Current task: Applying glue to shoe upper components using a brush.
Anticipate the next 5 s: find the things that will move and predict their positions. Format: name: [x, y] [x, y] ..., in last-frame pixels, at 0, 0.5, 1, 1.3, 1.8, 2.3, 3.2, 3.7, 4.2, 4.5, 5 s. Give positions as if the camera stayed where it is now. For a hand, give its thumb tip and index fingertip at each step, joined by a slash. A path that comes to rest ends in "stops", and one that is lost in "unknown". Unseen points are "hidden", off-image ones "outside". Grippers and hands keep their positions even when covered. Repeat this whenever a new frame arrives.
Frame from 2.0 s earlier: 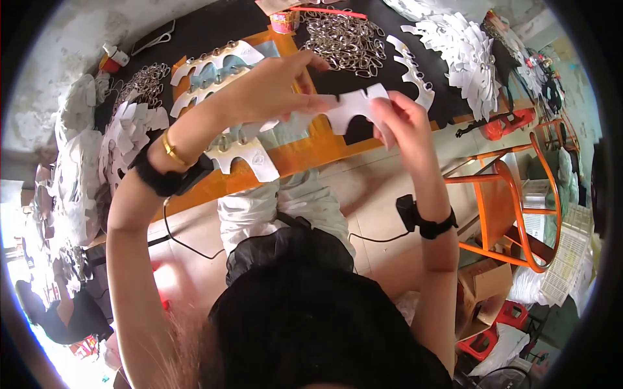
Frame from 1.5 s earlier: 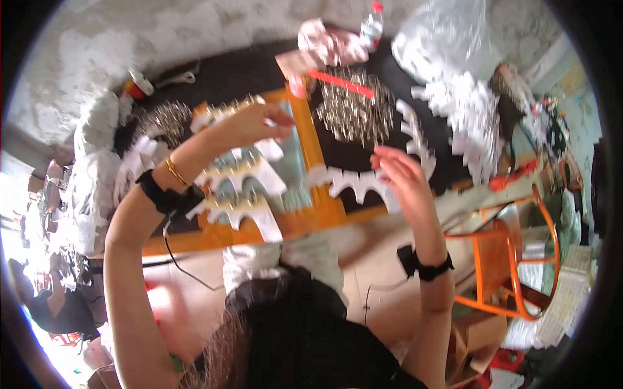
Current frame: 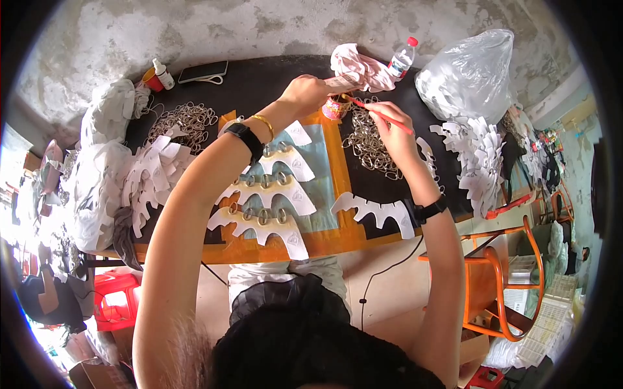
red glue brush: [379, 114] [378, 128] [393, 116] [389, 129] [373, 131] [388, 130] [398, 129] [395, 127] [397, 131] [399, 131] [403, 118]
left hand: [325, 97]/[334, 92] [327, 100]/[334, 95] [327, 100]/[342, 93] [327, 99]/[345, 94] [328, 101]/[337, 94] [330, 101]/[338, 94] [323, 103]/[331, 94] [328, 99]/[338, 92] [328, 104]/[333, 96] [326, 101]/[331, 93] [323, 186]/[331, 173]
right hand: [373, 113]/[371, 106] [375, 131]/[374, 124] [393, 116]/[389, 111] [387, 128]/[386, 121] [373, 135]/[365, 127] [386, 131]/[384, 121] [405, 130]/[401, 126] [405, 127]/[400, 126] [405, 133]/[401, 129] [409, 135]/[406, 131] [416, 132]/[411, 127]

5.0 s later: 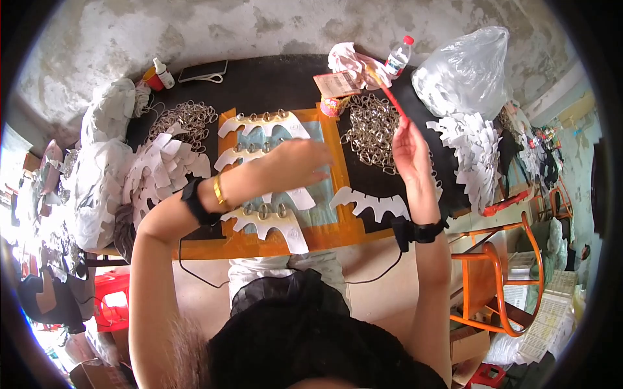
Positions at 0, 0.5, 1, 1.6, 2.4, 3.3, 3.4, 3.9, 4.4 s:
red glue brush: [399, 110] [411, 208] [398, 213] [397, 215] [397, 215] [396, 216] [398, 217] [399, 222] [396, 225]
left hand: [322, 176]/[330, 164] [349, 237]/[351, 211] [343, 222]/[344, 200] stops
right hand: [412, 124]/[407, 120] [429, 213]/[423, 209] [408, 216]/[404, 213] [405, 218]/[402, 215] [402, 216]/[399, 214] [406, 220]/[402, 216] [410, 221]/[406, 217] [405, 230]/[405, 222] [403, 233]/[402, 227]

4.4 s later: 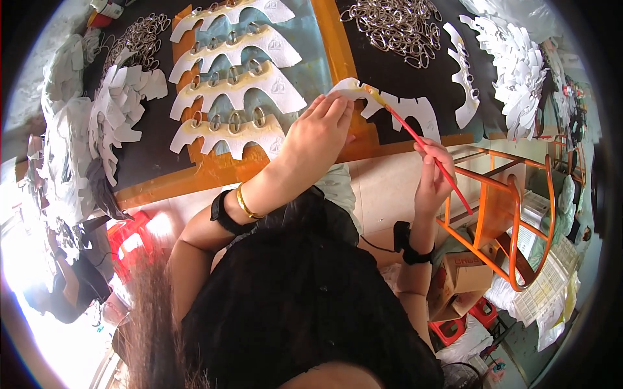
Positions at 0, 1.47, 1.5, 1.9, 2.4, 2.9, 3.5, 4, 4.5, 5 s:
red glue brush: [421, 143] [427, 150] [428, 151] [428, 153] [443, 158] [475, 11] outside outside outside outside
left hand: [349, 135]/[352, 103] [354, 136]/[371, 109] [354, 136]/[370, 109] [356, 137]/[371, 109] [358, 135]/[372, 103] [364, 146]/[365, 111] [309, 8]/outside outside outside outside
right hand: [429, 156]/[428, 148] [434, 161]/[434, 152] [436, 163]/[435, 153] [436, 165]/[435, 158] [448, 169]/[448, 160] [468, 6]/outside outside outside outside outside

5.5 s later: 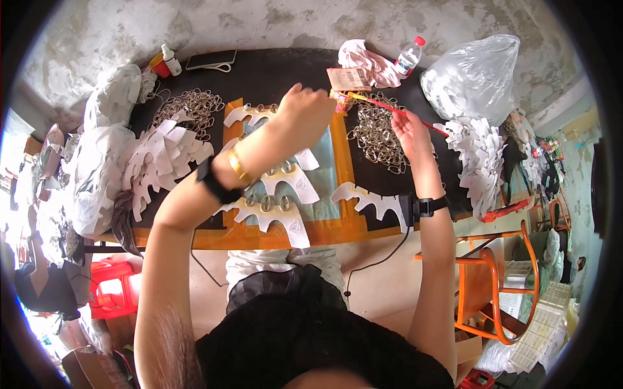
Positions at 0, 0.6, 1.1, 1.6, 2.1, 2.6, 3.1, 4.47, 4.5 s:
red glue brush: [399, 113] [395, 123] [460, 207] [407, 237] [406, 236] [408, 240] [408, 235] [419, 244] [419, 244]
left hand: [312, 119]/[323, 110] [282, 236]/[290, 215] [355, 245]/[364, 234] [362, 233]/[365, 211] [363, 234]/[365, 211] [363, 234]/[364, 210] [362, 236]/[365, 210] [366, 238]/[374, 213] [367, 239]/[377, 215]
right hand: [408, 112]/[404, 113] [405, 128]/[400, 124] [472, 222]/[468, 213] [411, 241]/[408, 235] [410, 240]/[408, 235] [411, 243]/[409, 237] [409, 238]/[409, 232] [421, 247]/[420, 242] [421, 248]/[421, 243]

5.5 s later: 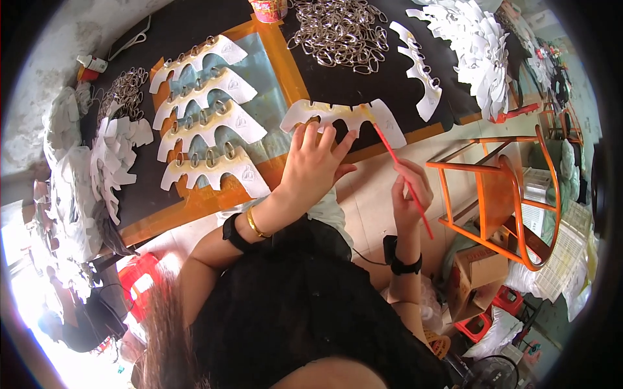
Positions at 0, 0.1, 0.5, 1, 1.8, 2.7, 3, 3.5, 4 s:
red glue brush: [400, 167] [394, 173] [399, 174] [401, 169] [400, 175] [401, 170] [404, 177] [353, 161] [395, 119]
right hand: [401, 174]/[399, 165] [395, 179]/[393, 172] [398, 180]/[397, 171] [401, 175]/[401, 167] [401, 182]/[398, 175] [403, 177]/[400, 168] [406, 181]/[403, 173] [357, 168]/[352, 159] [413, 133]/[406, 121]

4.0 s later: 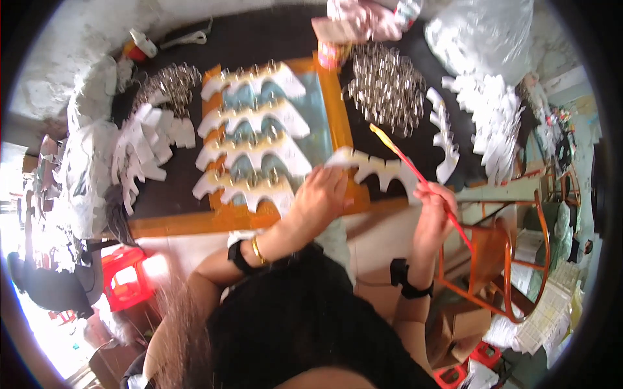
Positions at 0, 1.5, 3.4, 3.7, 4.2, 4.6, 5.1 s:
white notched shoe upper piece: [380, 167] [379, 168] hidden [381, 170] [388, 171] [394, 168] [380, 171]
red glue brush: [423, 182] [414, 57] [395, 198] [398, 202] [395, 208] [412, 208] [462, 147]
right hand: [435, 195]/[432, 185] [420, 53]/[413, 51] [396, 203]/[394, 192] [397, 207]/[396, 197] [387, 208]/[386, 203] [411, 210]/[407, 205] [474, 155]/[466, 145]

